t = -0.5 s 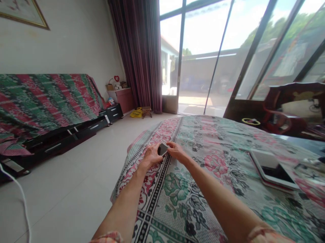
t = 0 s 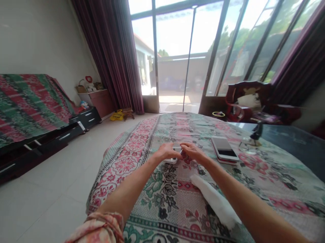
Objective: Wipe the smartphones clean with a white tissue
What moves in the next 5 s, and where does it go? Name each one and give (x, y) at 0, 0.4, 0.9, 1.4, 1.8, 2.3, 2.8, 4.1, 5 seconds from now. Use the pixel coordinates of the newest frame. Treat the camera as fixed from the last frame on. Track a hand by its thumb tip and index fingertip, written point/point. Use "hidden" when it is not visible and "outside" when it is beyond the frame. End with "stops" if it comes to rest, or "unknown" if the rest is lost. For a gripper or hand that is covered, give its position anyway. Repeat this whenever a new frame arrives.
white smartphone: (174, 154) (188, 154) (180, 152) (181, 151) (183, 154) (184, 157) (181, 158) (183, 155) (185, 156)
white tissue: (215, 200) (215, 200) (215, 200) (215, 200) (215, 200) (215, 200) (215, 200) (212, 195) (208, 186)
left hand: (179, 157)/(175, 148) (190, 163)/(187, 150) (177, 159)/(182, 143) (178, 159)/(181, 142) (180, 162)/(185, 145) (177, 163)/(186, 145) (171, 162)/(177, 145) (169, 162)/(175, 148) (174, 165)/(177, 152)
right hand: (181, 147)/(178, 148) (197, 151)/(192, 150) (200, 149)/(194, 147) (198, 151)/(192, 148) (202, 152)/(195, 151) (201, 152)/(195, 149) (201, 152)/(196, 150) (202, 173)/(194, 167) (199, 162)/(193, 162)

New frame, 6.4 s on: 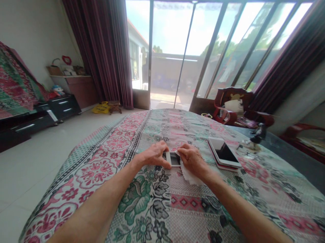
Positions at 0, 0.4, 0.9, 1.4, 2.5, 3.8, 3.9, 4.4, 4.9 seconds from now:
white smartphone: (175, 159) (172, 159) (178, 159) (169, 159) (170, 159) (177, 159) (181, 159) stops
white tissue: (189, 175) (185, 176) (195, 176) (181, 177) (179, 177) (193, 176) (200, 176) (200, 176) (206, 178)
right hand: (179, 152)/(177, 158) (175, 153)/(173, 158) (184, 152)/(182, 157) (170, 155)/(166, 156) (172, 156)/(169, 157) (187, 154)/(185, 158) (193, 154)/(191, 159) (192, 152)/(190, 158) (196, 154)/(193, 158)

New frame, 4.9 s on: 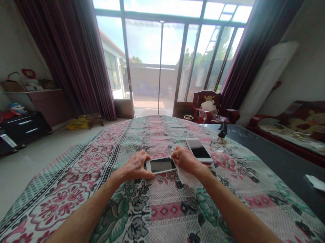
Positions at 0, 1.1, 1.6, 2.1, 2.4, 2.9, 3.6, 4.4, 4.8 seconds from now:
white tissue: (187, 179) (195, 196) (187, 181) (192, 191) (185, 180) (190, 190) (194, 194) (194, 192) (183, 193)
right hand: (175, 157)/(173, 162) (180, 168)/(180, 175) (175, 158)/(175, 163) (177, 163)/(176, 169) (175, 157)/(174, 162) (178, 163)/(175, 169) (179, 167)/(176, 172) (180, 168)/(176, 173) (170, 172)/(167, 175)

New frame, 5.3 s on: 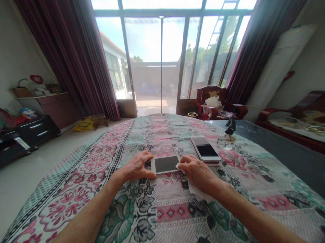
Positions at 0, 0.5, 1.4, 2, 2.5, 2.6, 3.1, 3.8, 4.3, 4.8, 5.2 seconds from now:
white smartphone: (166, 165) (164, 161) (164, 165) (156, 164) (158, 164) (155, 164) (162, 165) (162, 165) (168, 160) (170, 160) (153, 166)
white tissue: (199, 192) (173, 192) (193, 188) (175, 193) (182, 191) (175, 193) (190, 189) (187, 189) (175, 193) (174, 192) (168, 182)
left hand: (155, 177)/(154, 161) (155, 177)/(155, 163) (152, 175)/(154, 162) (152, 175)/(155, 162) (150, 171)/(154, 162) (150, 170)/(154, 162) (150, 167)/(154, 162) (151, 166)/(154, 162) (150, 172)/(154, 163) (153, 177)/(153, 162) (153, 176)/(154, 164)
right hand: (184, 168)/(179, 175) (162, 174)/(159, 179) (176, 164)/(171, 166) (160, 171)/(161, 179) (163, 169)/(165, 177) (159, 171)/(161, 179) (170, 165)/(172, 174) (168, 166)/(171, 174) (159, 171)/(160, 178) (158, 172)/(160, 179) (154, 163)/(152, 166)

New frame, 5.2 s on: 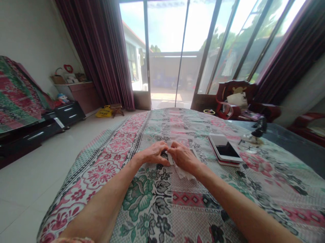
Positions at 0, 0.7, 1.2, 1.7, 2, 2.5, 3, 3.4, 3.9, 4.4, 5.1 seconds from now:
white smartphone: (170, 157) (192, 153) (191, 154) (190, 153) (191, 152) (171, 156) (172, 159) (173, 160) (173, 159) (197, 158) (198, 161)
white tissue: (183, 173) (181, 174) (183, 177) (179, 174) (179, 175) (187, 178) (193, 180) (191, 181) (188, 177) (190, 184) (189, 187)
left hand: (169, 165)/(170, 155) (168, 166)/(169, 155) (170, 166)/(169, 155) (170, 164)/(169, 155) (170, 164)/(169, 155) (172, 166)/(170, 154) (174, 171)/(173, 154) stops
right hand: (170, 154)/(169, 156) (170, 155)/(169, 158) (171, 159)/(170, 160) (169, 157)/(166, 155) (169, 157)/(165, 155) (174, 159)/(171, 159) (178, 158)/(175, 159) (176, 158)/(174, 161) (174, 153)/(171, 155) (174, 159)/(173, 163) (172, 161)/(172, 165)

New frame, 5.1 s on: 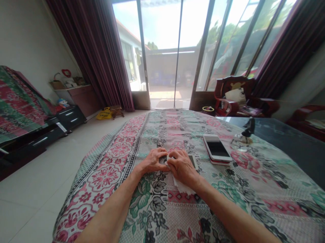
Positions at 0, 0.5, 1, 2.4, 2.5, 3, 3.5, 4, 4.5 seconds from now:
white smartphone: (192, 161) (192, 161) (191, 160) (170, 161) (170, 161) (171, 162) (173, 160) (172, 161) (177, 161)
white tissue: (183, 186) (180, 178) (180, 179) (180, 181) (182, 187) (182, 179) (186, 192) (184, 177) (195, 187)
right hand: (168, 163)/(168, 167) (169, 156)/(168, 157) (169, 157)/(167, 158) (171, 159)/(170, 162) (172, 164)/(172, 167) (172, 156)/(172, 160) (174, 167)/(175, 172) (174, 155)/(174, 159) (184, 162)/(183, 163)

